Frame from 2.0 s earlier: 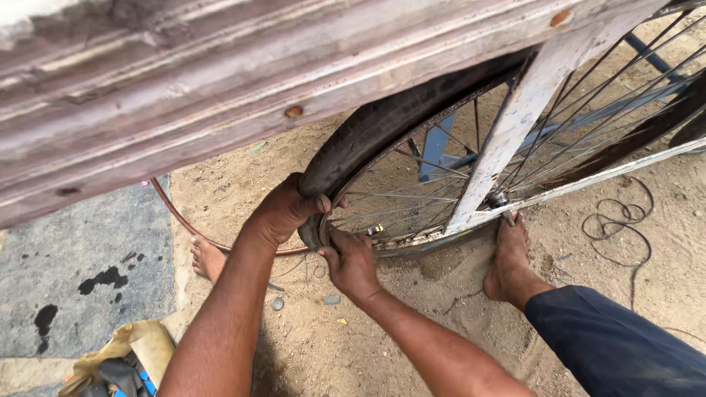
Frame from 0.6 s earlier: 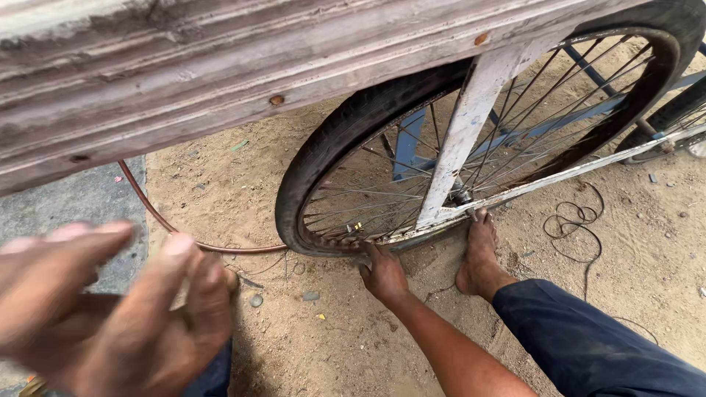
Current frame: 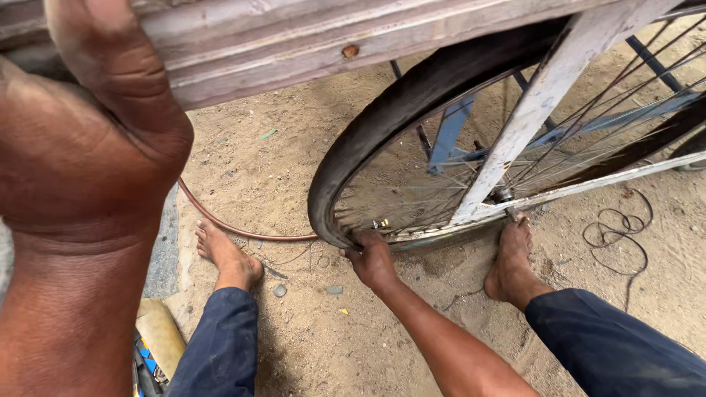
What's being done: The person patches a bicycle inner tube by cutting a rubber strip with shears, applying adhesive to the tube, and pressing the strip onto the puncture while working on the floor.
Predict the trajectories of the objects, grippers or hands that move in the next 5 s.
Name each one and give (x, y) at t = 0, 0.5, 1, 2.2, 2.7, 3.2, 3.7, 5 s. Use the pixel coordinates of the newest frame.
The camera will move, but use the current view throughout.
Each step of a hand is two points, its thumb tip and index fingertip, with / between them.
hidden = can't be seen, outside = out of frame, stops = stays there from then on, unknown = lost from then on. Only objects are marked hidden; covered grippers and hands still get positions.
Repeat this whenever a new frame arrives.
spoked cart wheel with black tire: (496, 154) (499, 144) (451, 157) (445, 186) (445, 173) (471, 170) stops
bent steel tire lever: hidden hidden hidden outside outside (258, 389) (413, 348) (394, 358)
steel tire lever: hidden hidden hidden hidden hidden hidden outside (383, 271)
left hand: (263, 125)/(239, 96) (229, 124)/(194, 75) unknown
right hand: (339, 251)/(345, 237) (325, 235)/(333, 225) (343, 228)/(352, 213) (394, 205)/(399, 202) (371, 232)/(381, 216) (235, 374)/(226, 386) (397, 346)/(391, 348) (378, 280)/(381, 283)

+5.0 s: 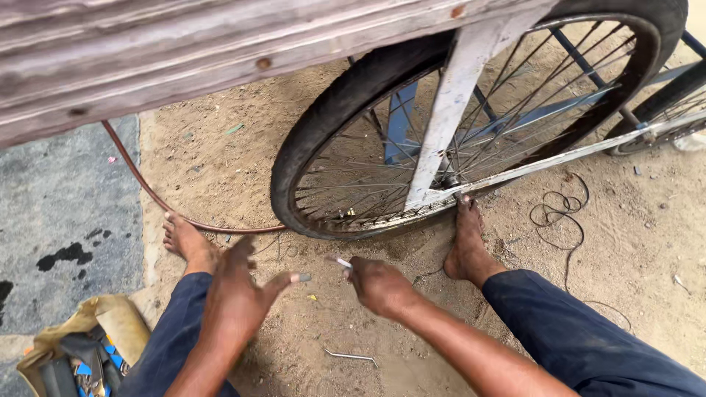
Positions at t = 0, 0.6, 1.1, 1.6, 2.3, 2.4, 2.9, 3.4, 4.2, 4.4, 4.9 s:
spoked cart wheel with black tire: (458, 138) (464, 150) (462, 154) (472, 152) (469, 155) (468, 147) (468, 150) (473, 152) (463, 154) (466, 155) (491, 158)
steel tire lever: (346, 265) (317, 215) (282, 237) (308, 256) (321, 237) (330, 233) (323, 219) (312, 237) (297, 242) (289, 243) hidden
left hand: (298, 278)/(252, 240) (305, 203)/(292, 186) (299, 217)/(292, 200) (316, 203)/(304, 191) (304, 195)/(302, 187) (303, 196)/(302, 186) (300, 197)/(303, 191) (299, 195)/(305, 193) (293, 196)/(303, 190) (297, 200)/(304, 192) (321, 168)/(322, 179)
right hand: (340, 273)/(344, 277) (333, 223)/(321, 212) (271, 240)/(258, 245) (299, 261)/(304, 268) (325, 231)/(321, 221) (337, 234)/(338, 226) (344, 225)/(334, 221) (311, 240)/(303, 255) (462, 212)/(461, 214) (456, 212)/(452, 219) (266, 261)/(265, 258)

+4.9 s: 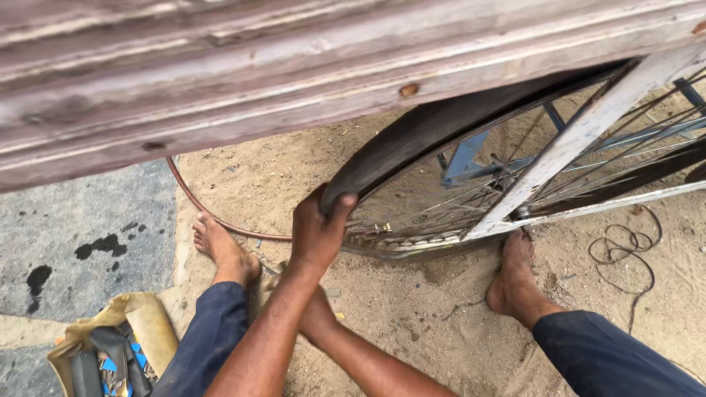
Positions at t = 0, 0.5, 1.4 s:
right hand: (287, 291)/(285, 287) (354, 256)/(343, 241) (358, 262)/(343, 246)

